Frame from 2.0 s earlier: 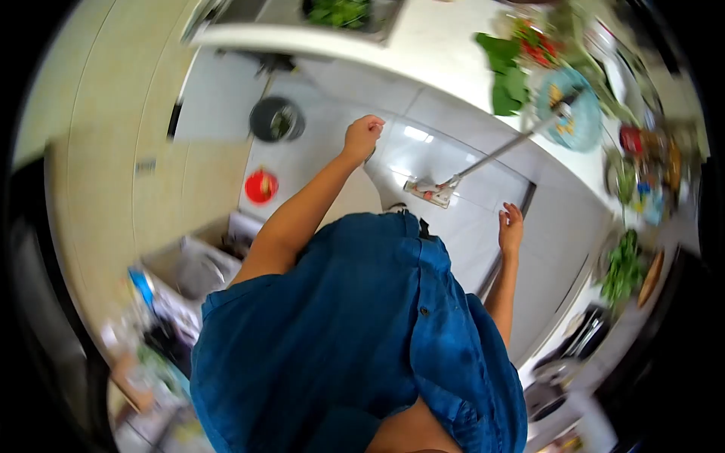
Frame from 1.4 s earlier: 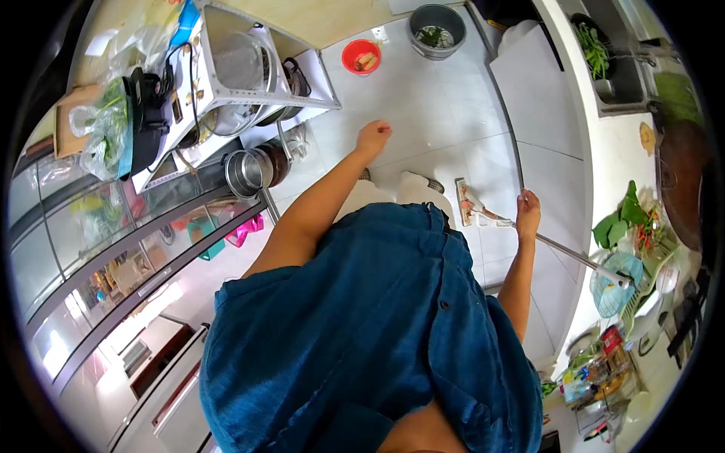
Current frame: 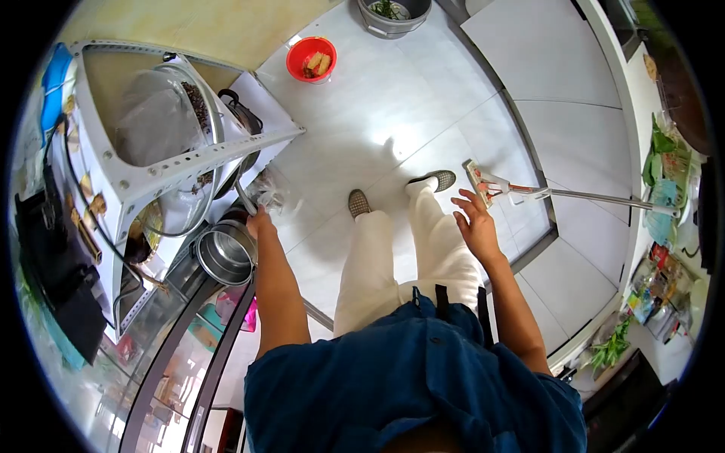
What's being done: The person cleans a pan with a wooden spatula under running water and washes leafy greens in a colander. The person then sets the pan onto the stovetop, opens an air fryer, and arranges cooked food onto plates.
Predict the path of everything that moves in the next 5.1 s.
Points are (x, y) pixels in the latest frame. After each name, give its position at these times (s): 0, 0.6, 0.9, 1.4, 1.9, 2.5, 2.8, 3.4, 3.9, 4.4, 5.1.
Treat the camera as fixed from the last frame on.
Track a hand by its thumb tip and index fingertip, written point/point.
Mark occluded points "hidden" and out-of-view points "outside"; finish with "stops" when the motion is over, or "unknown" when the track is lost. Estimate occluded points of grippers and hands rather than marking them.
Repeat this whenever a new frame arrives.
dark frying pan with steel handle: (234, 142) (234, 224) (279, 246) (480, 95) (637, 19) hidden hidden hidden hidden hidden hidden
wooden spatula: hidden (254, 197) (254, 197) (425, 94) (576, 21) (626, 56) (621, 49) (586, 4) (607, 37) stops
left hand: (257, 203)/(254, 209) (282, 291)/(276, 299) (303, 328)/(292, 332) (384, 263)/(359, 271) (582, 60)/(563, 43) outside outside outside outside outside outside
right hand: (458, 215)/(457, 201) (473, 222)/(468, 207) (488, 221)/(484, 203) (534, 188)/(532, 152) (666, 92)/(667, 77) unknown

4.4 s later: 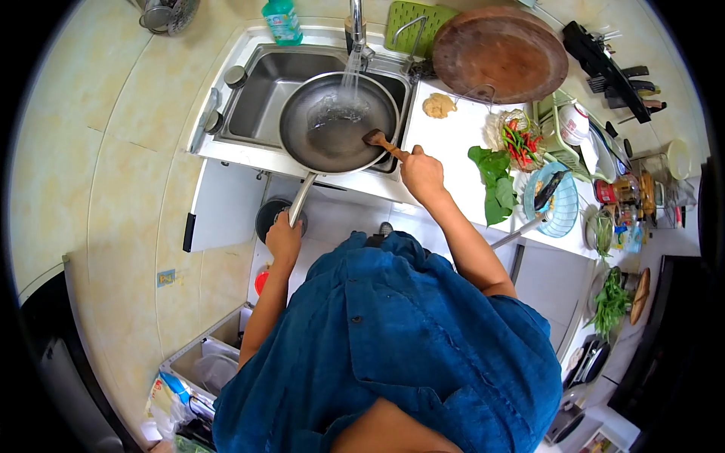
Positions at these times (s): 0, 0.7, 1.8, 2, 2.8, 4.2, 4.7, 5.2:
dark frying pan with steel handle: (339, 122) (336, 123) (340, 123) (342, 122) (348, 120) (362, 129) (352, 143) (335, 120)
wooden spatula: (390, 147) (386, 147) (385, 150) (385, 151) (389, 149) (422, 159) (420, 185) (423, 147)
left hand: (300, 221)/(288, 223) (308, 230)/(301, 228) (309, 224)/(298, 222) (310, 224)/(298, 222) (317, 219)/(304, 219) (340, 234)/(328, 234) (317, 246)/(311, 243) (299, 227)/(290, 223)
right hand: (406, 164)/(402, 153) (403, 170)/(400, 158) (409, 177)/(404, 163) (410, 177)/(405, 164) (420, 172)/(416, 159) (464, 192)/(462, 181) (456, 254)/(457, 241) (467, 216)/(467, 201)

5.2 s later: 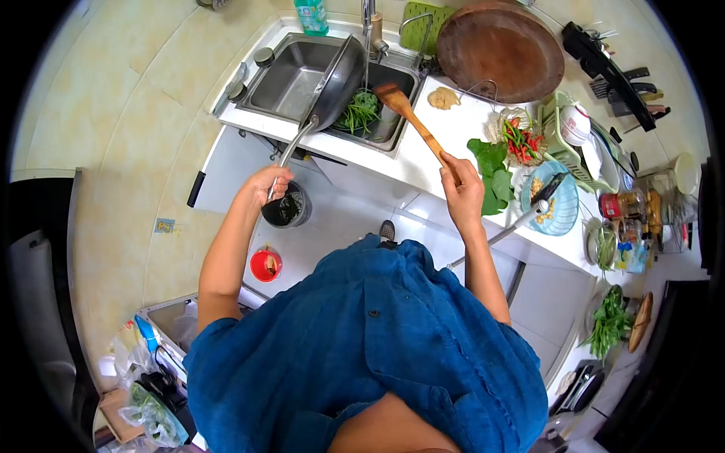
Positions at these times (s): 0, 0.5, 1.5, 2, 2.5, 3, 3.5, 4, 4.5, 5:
dark frying pan with steel handle: (338, 85) (351, 101) (362, 111) (361, 111) (361, 112) (363, 112) stops
wooden spatula: (421, 129) (411, 104) (406, 133) (402, 140) (383, 132) (382, 131) (379, 128) (376, 119) (375, 122) (373, 125)
left hand: (291, 175)/(285, 171) (308, 193)/(305, 188) (319, 200)/(311, 197) (318, 200)/(308, 198) (316, 200)/(309, 198) stops
right hand: (445, 171)/(445, 156) (438, 137)/(437, 125) (421, 155)/(420, 147) (418, 166)/(419, 158) (398, 148)/(397, 144) (401, 146)/(398, 144) (392, 146)/(392, 145) (372, 153)/(368, 147) (368, 155)/(366, 148) (373, 158)/(371, 153)

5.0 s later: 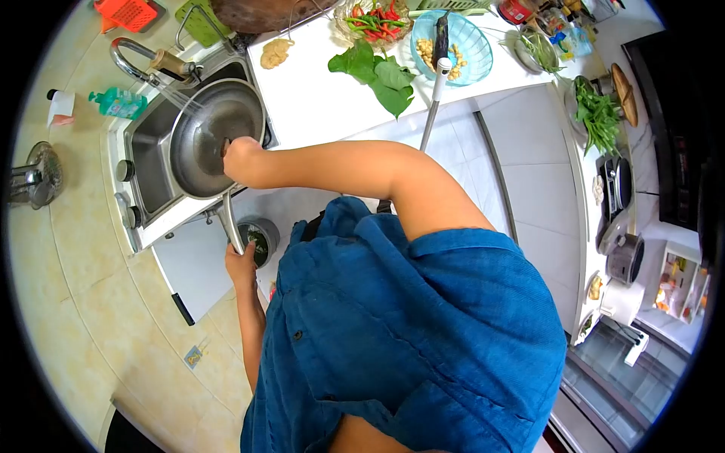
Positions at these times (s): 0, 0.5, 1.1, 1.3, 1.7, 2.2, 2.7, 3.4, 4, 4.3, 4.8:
dark frying pan with steel handle: (216, 137) (214, 138) (216, 138) (211, 138) (199, 160) (193, 182) (193, 192) (194, 180) (195, 168) (197, 160) (200, 151)
wooden spatula: (227, 146) (224, 149) (219, 148) (219, 155) (220, 170) (219, 182) (223, 185) (227, 178) (215, 142) (219, 85) (209, 77)
right hand: (253, 171)/(248, 168) (250, 174)/(244, 171) (238, 184)/(233, 180) (229, 175)/(230, 173) (243, 184)/(239, 167) (242, 195)/(242, 176) (251, 193)/(246, 177) (255, 184)/(252, 173) (245, 142)/(248, 129) (245, 88)/(251, 76) (226, 75)/(223, 65)

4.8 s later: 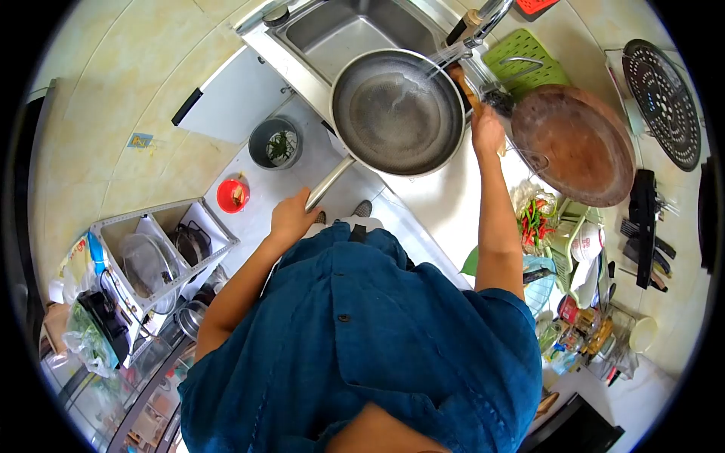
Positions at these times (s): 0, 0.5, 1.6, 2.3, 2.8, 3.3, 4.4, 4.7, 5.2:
dark frying pan with steel handle: (398, 112) (396, 112) (396, 112) (401, 117) (410, 202) (423, 351) (467, 442) (472, 443) (475, 442)
wooden spatula: (469, 93) (478, 92) (465, 81) (431, 146) (419, 236) (422, 365) outside outside (460, 452)
left hand: (320, 209)/(306, 201) (324, 212)/(309, 206) (322, 212)/(308, 207) (315, 205)/(302, 202) (282, 240)/(273, 231) (323, 320)/(320, 314) (464, 435)/(470, 431) (469, 438)/(475, 433) (468, 442)/(474, 438)
right hand: (474, 113)/(483, 106) (485, 110)/(493, 102) (473, 103)/(480, 95) (444, 182)/(453, 169) (411, 279)/(429, 271) (402, 383)/(414, 383) outside outside outside

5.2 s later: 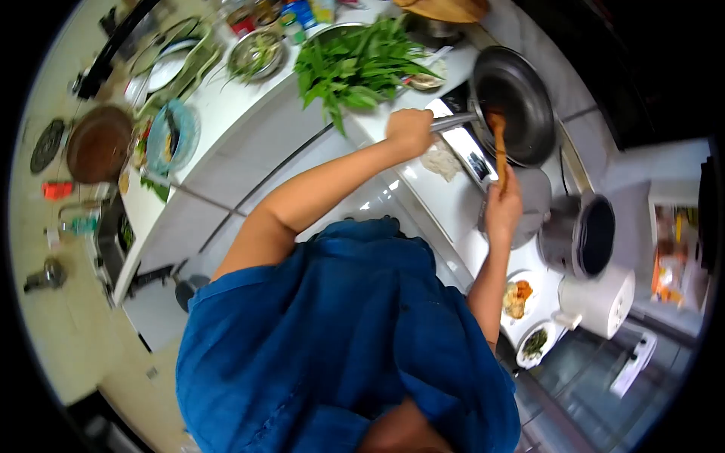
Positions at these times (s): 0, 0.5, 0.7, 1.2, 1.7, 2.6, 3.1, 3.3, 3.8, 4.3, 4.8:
wooden spatula: (501, 151) (507, 144) (503, 136) (506, 137) (511, 141) (520, 150) stops
left hand: (436, 140)/(427, 126) (438, 146)/(428, 125) (431, 156)/(420, 133) (418, 202)/(410, 178) (385, 268)/(386, 258) (235, 370)/(237, 355) (212, 330)/(218, 313) (185, 296)/(193, 277) (192, 225)/(209, 212) (129, 234)/(140, 210) (124, 251)/(130, 228)
right hand: (498, 183)/(509, 166) (494, 172)/(502, 154) (486, 168)/(495, 151) (484, 164)/(499, 151) (389, 169)/(399, 144) (256, 355)/(253, 345) (250, 261)/(252, 249) (247, 188)/(246, 172) (244, 174)/(248, 174) (148, 128)/(153, 115) (128, 204)/(129, 213)

